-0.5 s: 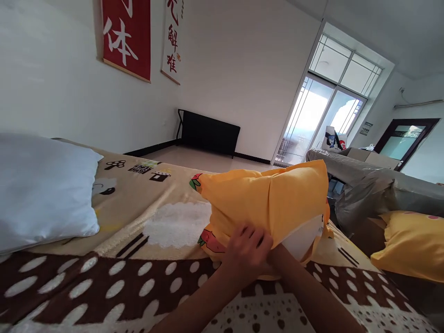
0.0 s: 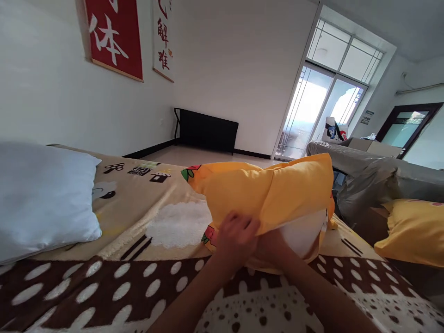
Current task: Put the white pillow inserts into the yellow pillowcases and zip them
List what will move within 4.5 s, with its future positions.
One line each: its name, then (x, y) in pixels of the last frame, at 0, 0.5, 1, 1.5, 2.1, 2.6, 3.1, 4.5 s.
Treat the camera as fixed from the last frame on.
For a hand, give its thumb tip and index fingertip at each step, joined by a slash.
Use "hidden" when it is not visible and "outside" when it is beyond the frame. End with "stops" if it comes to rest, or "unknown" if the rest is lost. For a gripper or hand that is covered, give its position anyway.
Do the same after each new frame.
yellow pillowcase with carrot print: (264, 194) (264, 195) (270, 200) (269, 187) (287, 216) (290, 192) (251, 175) (239, 259)
white pillow insert: hidden (310, 228) (295, 248) (280, 215) (282, 218) (284, 221) (250, 243) (244, 198)
left hand: (249, 226)/(255, 238) (271, 237)/(281, 241) (263, 238)/(272, 246) (236, 215)/(248, 212) (273, 256)/(268, 267) (219, 207)/(221, 212) unknown

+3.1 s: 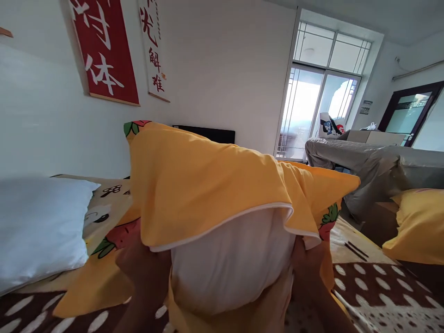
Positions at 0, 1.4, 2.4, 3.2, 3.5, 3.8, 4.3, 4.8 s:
yellow pillowcase with carrot print: (229, 185) (213, 280) (224, 303) (220, 281) (211, 241) (216, 184) (217, 211) (216, 194)
white pillow insert: (229, 259) (219, 211) (226, 238) (220, 228) (210, 232) (197, 238) (203, 253) (221, 228)
right hand: (294, 234)/(292, 232) (305, 209)/(311, 217) (272, 247)/(288, 256) (267, 228)/(276, 230) (277, 174)/(290, 184) (271, 229)/(282, 231) (262, 254)/(267, 247) (264, 225)/(260, 226)

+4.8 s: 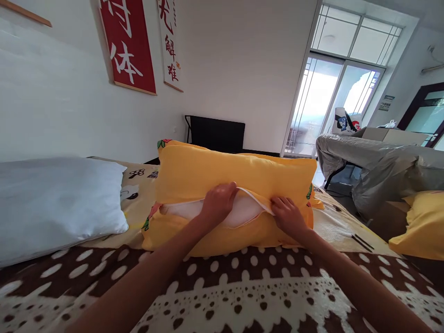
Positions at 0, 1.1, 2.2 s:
yellow pillowcase with carrot print: (236, 180) (247, 203) (254, 213)
white pillow insert: (239, 210) (248, 243) (240, 246)
left hand: (236, 191)/(233, 196) (215, 226)/(219, 226) (178, 220)/(181, 223)
right hand: (277, 211)/(273, 212) (265, 241)/(257, 234) (292, 262)/(285, 262)

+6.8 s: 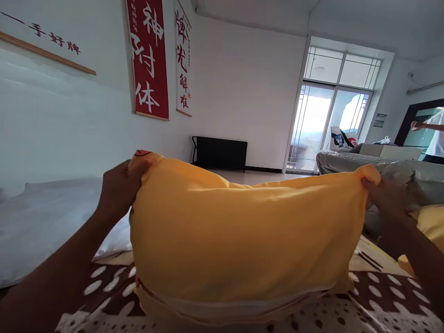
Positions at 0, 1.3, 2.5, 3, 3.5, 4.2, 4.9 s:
yellow pillowcase with carrot print: (246, 240) (242, 248) (225, 248) (230, 243) (241, 238) (251, 237) (253, 233)
white pillow insert: (236, 309) (230, 332) (285, 319) (284, 302) (264, 293) (245, 272) (293, 291)
left hand: (149, 166)/(142, 179) (137, 182)/(117, 189) (84, 168)/(67, 192) (92, 171)/(82, 196) (211, 228)/(221, 209) (247, 231)/(243, 237) (242, 265)/(242, 276)
right hand: (362, 179)/(364, 177) (263, 185)/(260, 197) (296, 189)/(297, 194) (279, 228)/(280, 229) (284, 228)/(287, 234) (267, 225)/(274, 233) (313, 189)/(311, 188)

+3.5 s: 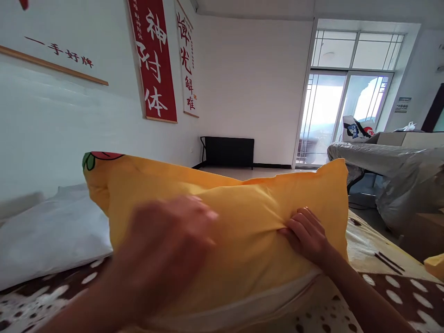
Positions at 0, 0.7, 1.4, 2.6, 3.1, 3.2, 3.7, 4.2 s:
yellow pillowcase with carrot print: (232, 240) (248, 238) (249, 234) hidden (278, 169) (285, 159) (303, 183) (293, 187)
white pillow insert: (253, 302) (241, 275) (290, 298) hidden (265, 231) (271, 225) (303, 234) (306, 236)
left hand: (197, 231)/(207, 211) (243, 232)/(240, 237) (235, 268)/(234, 280) unknown
right hand: (283, 229)/(286, 235) (266, 225)/(273, 233) (317, 186)/(316, 184) unknown

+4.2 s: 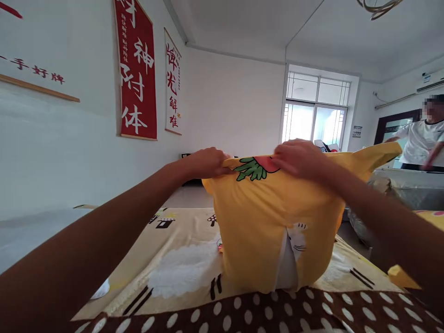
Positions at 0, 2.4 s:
yellow pillowcase with carrot print: (274, 217) (239, 192)
white pillow insert: (287, 265) (256, 250)
left hand: (235, 173)/(224, 173) (216, 115)/(209, 117)
right hand: (271, 162)/(277, 163) (291, 137)/(292, 145)

